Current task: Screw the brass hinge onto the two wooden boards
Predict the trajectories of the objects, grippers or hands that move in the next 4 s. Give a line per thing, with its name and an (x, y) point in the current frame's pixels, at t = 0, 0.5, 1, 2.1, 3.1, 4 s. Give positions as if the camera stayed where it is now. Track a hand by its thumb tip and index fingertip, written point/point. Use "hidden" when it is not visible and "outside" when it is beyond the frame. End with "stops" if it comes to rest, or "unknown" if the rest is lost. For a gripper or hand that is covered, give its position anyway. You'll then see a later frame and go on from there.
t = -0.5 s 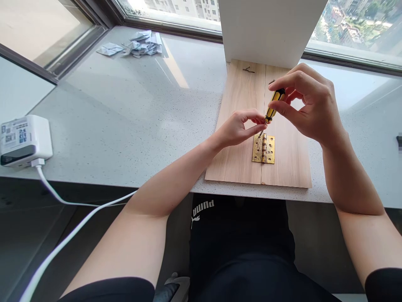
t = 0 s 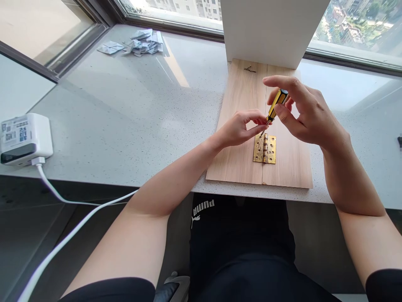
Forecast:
right hand: (274, 110)/(257, 91) (280, 105)/(261, 91) (278, 102)/(261, 92) (275, 104)/(259, 91) (272, 105)/(264, 98) (268, 107)/(267, 98)

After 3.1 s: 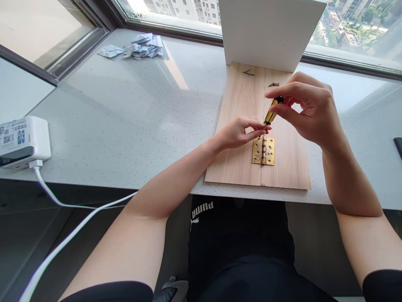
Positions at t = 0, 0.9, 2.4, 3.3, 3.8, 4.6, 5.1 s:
left hand: (269, 133)/(273, 132) (269, 136)/(271, 133) (263, 134)/(266, 135) (245, 120)/(249, 114) (245, 120)/(250, 114) (266, 126)/(267, 117) (273, 125)/(271, 119)
right hand: (270, 108)/(262, 101) (267, 109)/(265, 101) (267, 113)/(262, 106) (259, 114)/(269, 106) (272, 109)/(257, 106) (261, 107)/(270, 107) (267, 105)/(260, 99)

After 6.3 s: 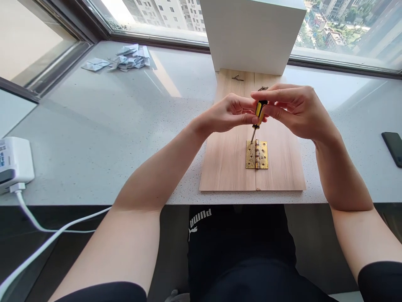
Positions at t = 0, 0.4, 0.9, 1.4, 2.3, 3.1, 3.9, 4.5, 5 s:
yellow and black screwdriver: (258, 120) (258, 122) (255, 123) (256, 125) (257, 123) (252, 127) (254, 127) (252, 129) (254, 130)
left hand: (263, 126)/(262, 122) (271, 129)/(257, 119) (262, 135)/(257, 122) (265, 136)/(257, 122) (265, 132)/(261, 121) (257, 136)/(258, 127) (265, 143)/(258, 129) (257, 142)/(253, 134) (264, 145)/(255, 131)
right hand: (258, 110)/(245, 100) (256, 113)/(250, 109) (255, 116)/(243, 114) (245, 121)/(255, 115) (253, 115)/(253, 110) (241, 126)/(252, 120) (238, 126)/(250, 121) (248, 126)/(238, 123) (241, 126)/(243, 127)

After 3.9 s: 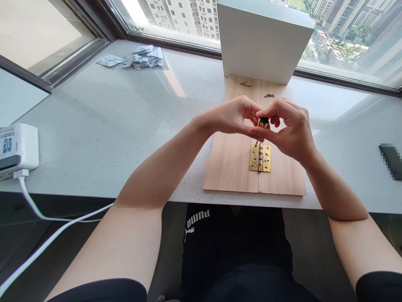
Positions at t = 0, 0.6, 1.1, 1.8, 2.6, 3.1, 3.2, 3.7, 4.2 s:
left hand: (270, 146)/(264, 133) (263, 145)/(259, 138) (269, 148)/(261, 134) (267, 142)/(260, 135) (251, 119)/(249, 121) (249, 117)/(248, 121) stops
right hand: (246, 128)/(257, 125) (255, 129)/(246, 126) (250, 129)/(250, 130) (251, 126)/(244, 123) (250, 128)/(265, 126) (264, 131)/(267, 125) (263, 131)/(271, 124) (261, 127)/(268, 121) (257, 129)/(261, 123)

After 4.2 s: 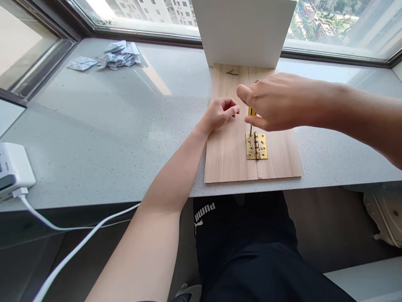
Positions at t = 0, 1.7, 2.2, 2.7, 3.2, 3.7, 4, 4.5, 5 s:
right hand: (248, 118)/(252, 111) (247, 112)/(262, 110) (240, 119)/(259, 116) (241, 121)/(260, 118) (250, 121)/(259, 113) (247, 118)/(245, 111) (253, 117)/(251, 112) (259, 119)/(257, 112) (250, 120)/(252, 112)

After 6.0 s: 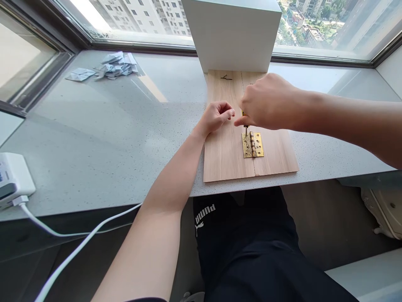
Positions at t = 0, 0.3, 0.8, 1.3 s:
right hand: (237, 122)/(253, 115) (248, 117)/(251, 111) (240, 119)/(250, 111) (239, 124)/(263, 114)

